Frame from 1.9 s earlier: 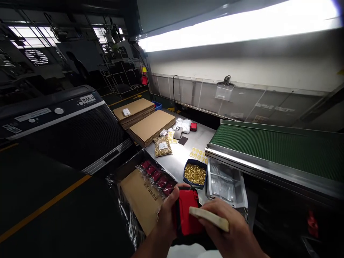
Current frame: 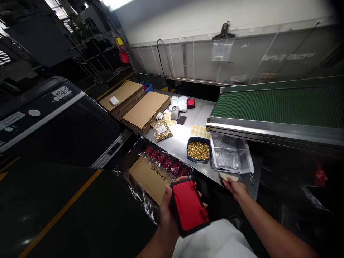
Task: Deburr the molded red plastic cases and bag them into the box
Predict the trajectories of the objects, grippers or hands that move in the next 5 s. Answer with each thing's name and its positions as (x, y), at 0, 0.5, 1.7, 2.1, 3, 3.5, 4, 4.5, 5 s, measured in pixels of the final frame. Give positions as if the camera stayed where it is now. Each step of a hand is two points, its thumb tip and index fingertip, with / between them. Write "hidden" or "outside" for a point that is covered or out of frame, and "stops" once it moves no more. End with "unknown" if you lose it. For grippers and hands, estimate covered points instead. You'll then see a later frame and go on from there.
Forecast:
red and black plastic case: (189, 206) (184, 205) (231, 194) (236, 198) (234, 199) (235, 213) (242, 227) (239, 219) (239, 209)
left hand: (168, 183)/(186, 180) (171, 197)/(178, 177) (210, 178)/(217, 181) (213, 179)/(220, 182) (247, 241)/(229, 174) outside/(234, 187) outside/(240, 194) outside/(231, 187) (212, 184)/(214, 180)

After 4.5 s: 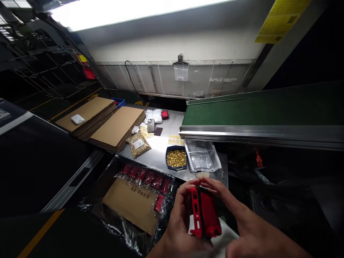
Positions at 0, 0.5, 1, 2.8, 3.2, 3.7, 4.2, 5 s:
red and black plastic case: (204, 212) (206, 203) (201, 203) (185, 209) (192, 214) (197, 212) (201, 215) (208, 226)
small metal clippers: (222, 173) hidden hidden hidden (215, 187) (194, 182) (192, 185) (199, 190)
left hand: outside/(196, 186) (183, 188)/(186, 184) (177, 181)/(185, 182) (164, 186)/(181, 182) (170, 186)/(189, 187) (175, 181)/(197, 183) (179, 182)/(200, 185) (182, 185)/(205, 190)
right hand: (223, 245)/(207, 180) (213, 215)/(208, 178) (208, 215)/(204, 182) unknown

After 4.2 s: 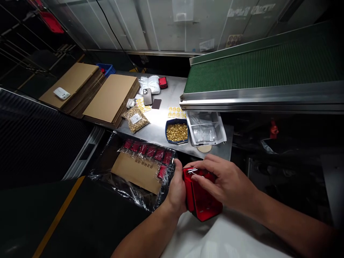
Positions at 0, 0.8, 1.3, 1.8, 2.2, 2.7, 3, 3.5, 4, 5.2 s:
red and black plastic case: (202, 193) (210, 206) (203, 197) (200, 191) (204, 195) (206, 198) (207, 194) (213, 181) (214, 178) (233, 168)
small metal clippers: (193, 171) (203, 177) (199, 178) (195, 181) (202, 175) (196, 180) (222, 172) (224, 154) (218, 149) (254, 144)
left hand: (178, 159)/(203, 162) (182, 163)/(209, 168) (174, 166)/(200, 163) (173, 167)/(197, 160) (173, 166)/(196, 159) (177, 162)/(203, 164) (176, 161)/(202, 162) (192, 166)/(196, 155) (220, 180)/(209, 167) (231, 180)/(222, 166)
right hand: (196, 176)/(190, 170) (207, 181)/(200, 176) (201, 182)/(201, 182) (200, 184)/(199, 186) (205, 180)/(203, 180) (202, 183)/(194, 176) (224, 180)/(222, 171) (230, 154)/(221, 162) (223, 146)/(218, 158) (260, 146)/(243, 153)

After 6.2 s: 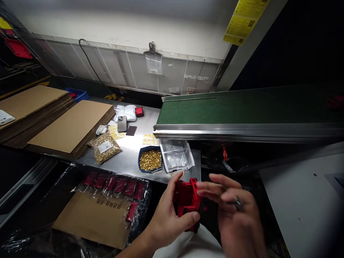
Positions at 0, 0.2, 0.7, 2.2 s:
red and black plastic case: (187, 202) (187, 197) (181, 204) (162, 202)
small metal clippers: (237, 204) (260, 212) (190, 182) (184, 179)
left hand: (199, 214)/(182, 175) (194, 213)/(180, 173) (187, 223)/(179, 180) (138, 183)/(158, 173)
right hand: (243, 213)/(226, 204) (252, 206)/(240, 204) (188, 183)/(190, 182) (179, 185)/(161, 213)

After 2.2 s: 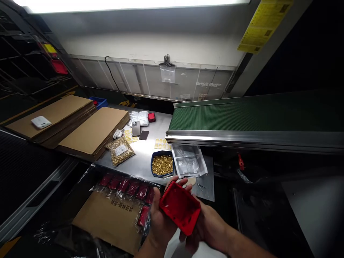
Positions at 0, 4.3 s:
red and black plastic case: (180, 208) (197, 209)
left hand: (157, 186)/(175, 178) (187, 198)/(182, 191)

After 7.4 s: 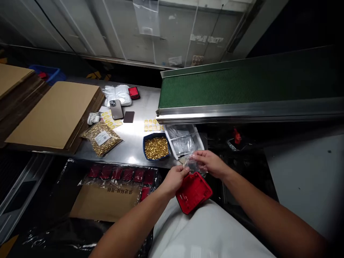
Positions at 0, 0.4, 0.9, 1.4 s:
red and black plastic case: (193, 193) (209, 199) (228, 217) (230, 197)
clear plastic bag: (193, 165) (204, 169) (231, 184) (228, 190)
left hand: (194, 166)/(191, 173) (205, 170)/(205, 176) (222, 192)/(219, 195) (214, 181)/(210, 188)
right hand: (191, 157)/(190, 162) (216, 174)/(208, 173) (250, 193)/(249, 196) (248, 216)/(235, 207)

